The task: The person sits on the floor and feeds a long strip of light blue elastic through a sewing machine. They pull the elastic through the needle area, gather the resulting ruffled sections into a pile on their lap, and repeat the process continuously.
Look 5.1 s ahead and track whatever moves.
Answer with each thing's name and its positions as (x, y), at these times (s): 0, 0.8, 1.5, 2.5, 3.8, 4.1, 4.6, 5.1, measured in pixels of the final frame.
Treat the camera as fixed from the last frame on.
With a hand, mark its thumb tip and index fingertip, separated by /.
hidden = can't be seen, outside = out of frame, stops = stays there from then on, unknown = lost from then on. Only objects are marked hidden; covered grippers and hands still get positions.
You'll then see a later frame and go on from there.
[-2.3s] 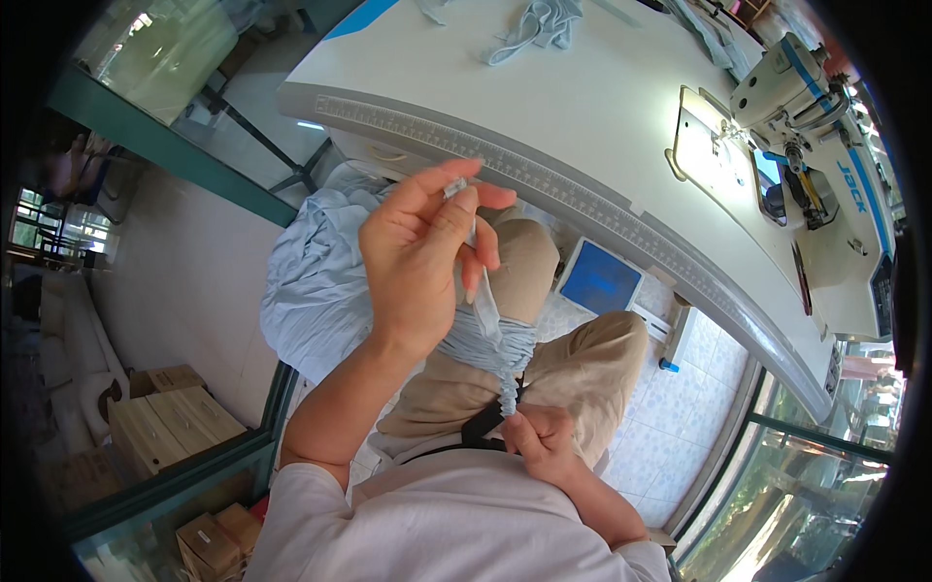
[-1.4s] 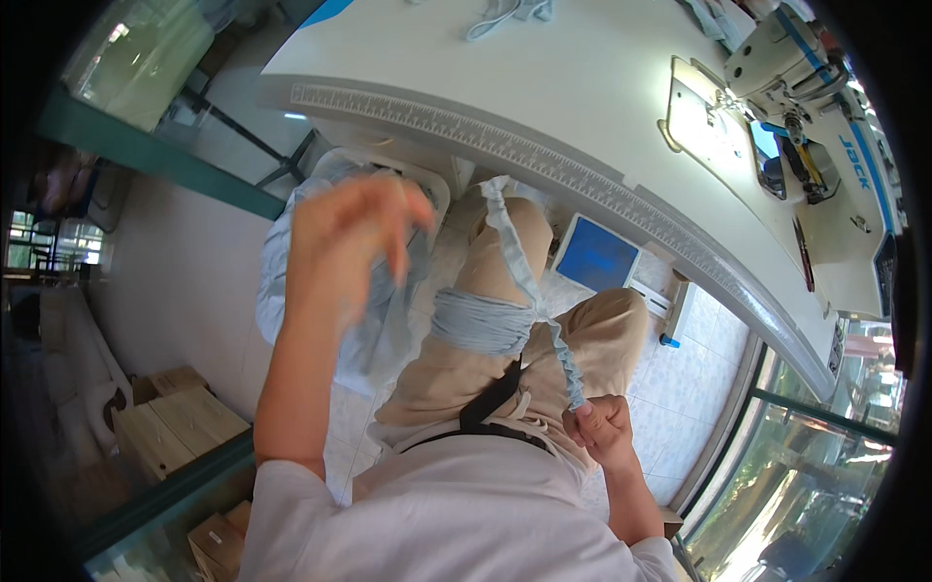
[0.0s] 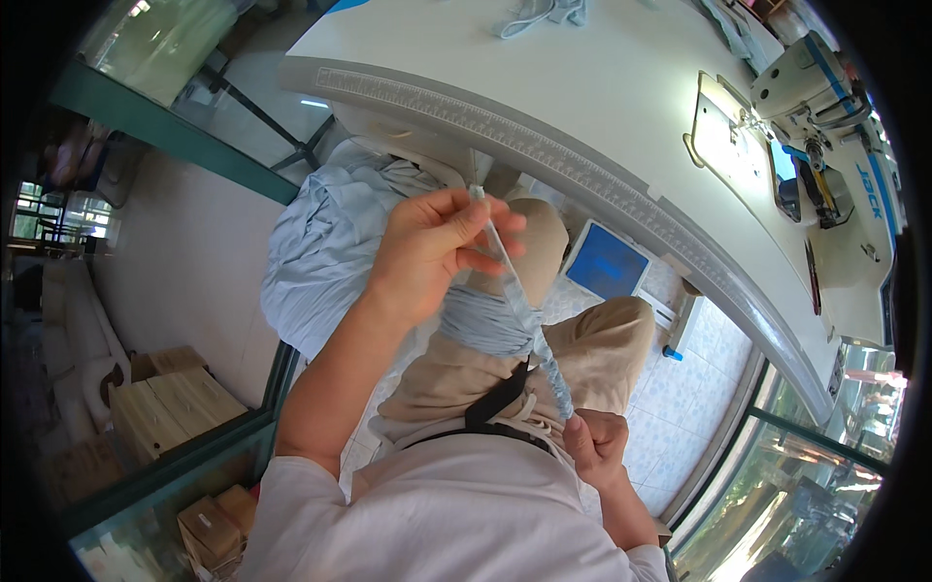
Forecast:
light blue fabric strip: (524, 311) (489, 304) (463, 294) (460, 283) (443, 252) (387, 236) (430, 230) (472, 253)
metal wire loop turner: (559, 393) (542, 366) (535, 359) (545, 377) (517, 358) (525, 382) (536, 324) (557, 324)
left hand: (480, 201)/(494, 214) (422, 211)/(452, 222) (392, 207)/(414, 215) (385, 189)/(403, 192) (394, 203)/(396, 199) (331, 179)/(337, 176) (398, 202)/(425, 209) (477, 227)/(493, 237)
right hand: (569, 418)/(581, 446) (559, 392)/(568, 426) (556, 380)/(566, 415) (568, 408)/(584, 433) (566, 413)/(582, 436) (593, 454)/(615, 473) (600, 419)/(617, 447) (619, 420)/(633, 451)

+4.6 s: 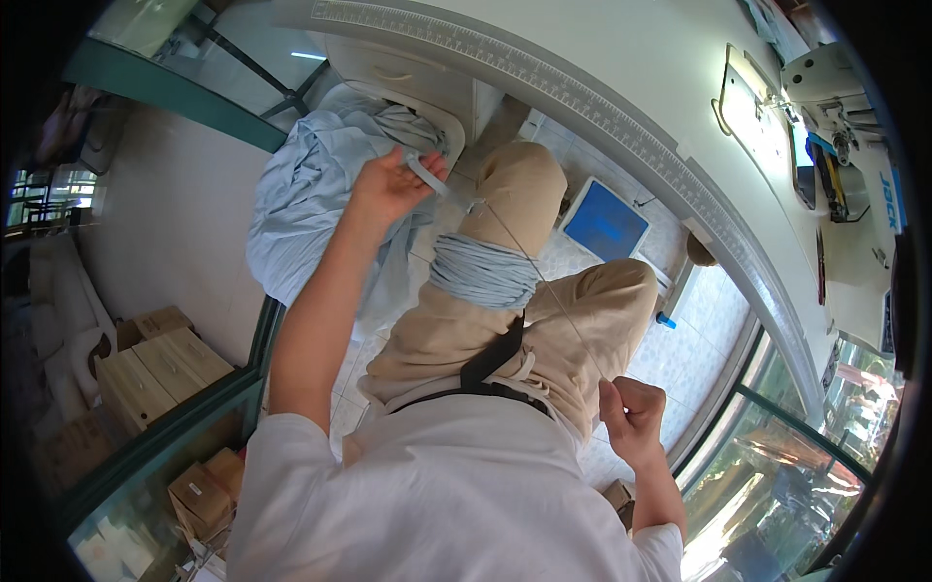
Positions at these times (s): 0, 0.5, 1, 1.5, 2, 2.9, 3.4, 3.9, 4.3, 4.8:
light blue fabric strip: (428, 176) (478, 199) (463, 205) (528, 233) (585, 298) (577, 288) (579, 321) (550, 309) (552, 295) (581, 317)
metal wire loop turner: (542, 279) (565, 281) (611, 291) (723, 69) (714, 129) stops
left hand: (394, 145)/(423, 154) (486, 171)/(501, 182) (437, 199)/(434, 207) (530, 242)/(551, 255) (593, 289)/(598, 321) (565, 304)/(566, 331) (519, 379)/(514, 409) (522, 354)/(540, 350) (552, 306)/(555, 329) (530, 367)/(514, 403)
right hand: (605, 385)/(621, 415) (627, 387)/(638, 422) (692, 381)/(707, 413) (728, 150)/(742, 187) (617, 267)/(588, 276) (613, 261)/(587, 273) (665, 242)/(645, 246) (602, 261)/(564, 268) (586, 263)/(544, 274) (659, 236)/(638, 242)

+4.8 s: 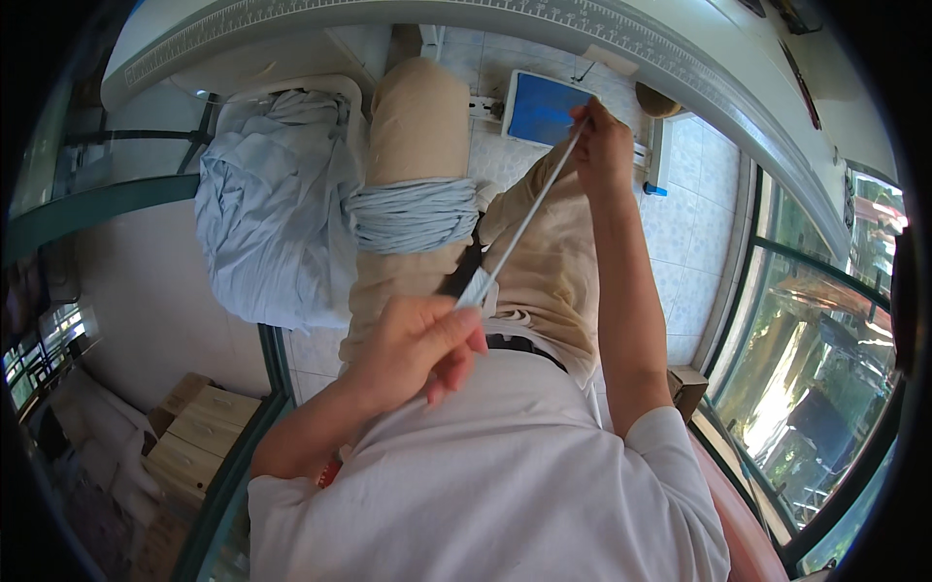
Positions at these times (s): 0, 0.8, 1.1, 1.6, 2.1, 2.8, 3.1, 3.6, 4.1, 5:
light blue fabric strip: (524, 221) (498, 198) (530, 166) (495, 198) (366, 209) hidden hidden hidden hidden hidden
metal wire loop turner: outside outside outside outside outside outside outside (459, 64) stops
left hand: (470, 304)/(472, 349) (461, 252)/(461, 295) (438, 240)/(447, 222) (347, 253)/(357, 251) (265, 249)/(262, 230) outside unknown
right hand: (591, 98)/(569, 113) (540, 127)/(511, 157) (564, 130)/(536, 160) (583, 153)/(555, 172) (512, 197)/(507, 197) outside outside (564, 215)/(546, 166) stops

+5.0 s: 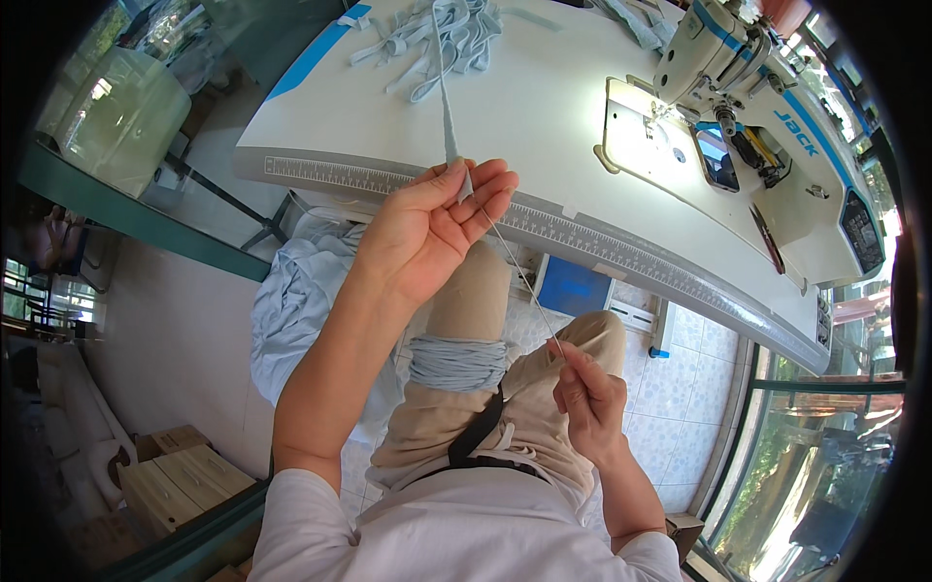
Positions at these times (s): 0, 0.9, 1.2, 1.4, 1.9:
light blue fabric strip: (446, 109) (425, 198) (461, 206) (470, 245) (496, 320)
left hand: (457, 165)/(477, 164) (458, 324)/(461, 325) (459, 408)/(457, 405) (454, 425)/(451, 417) (472, 390)/(468, 389)
right hand: (567, 373)/(556, 344) (494, 327)/(480, 318) (453, 282)/(438, 301) (458, 356)/(451, 378) (476, 409)/(474, 411)

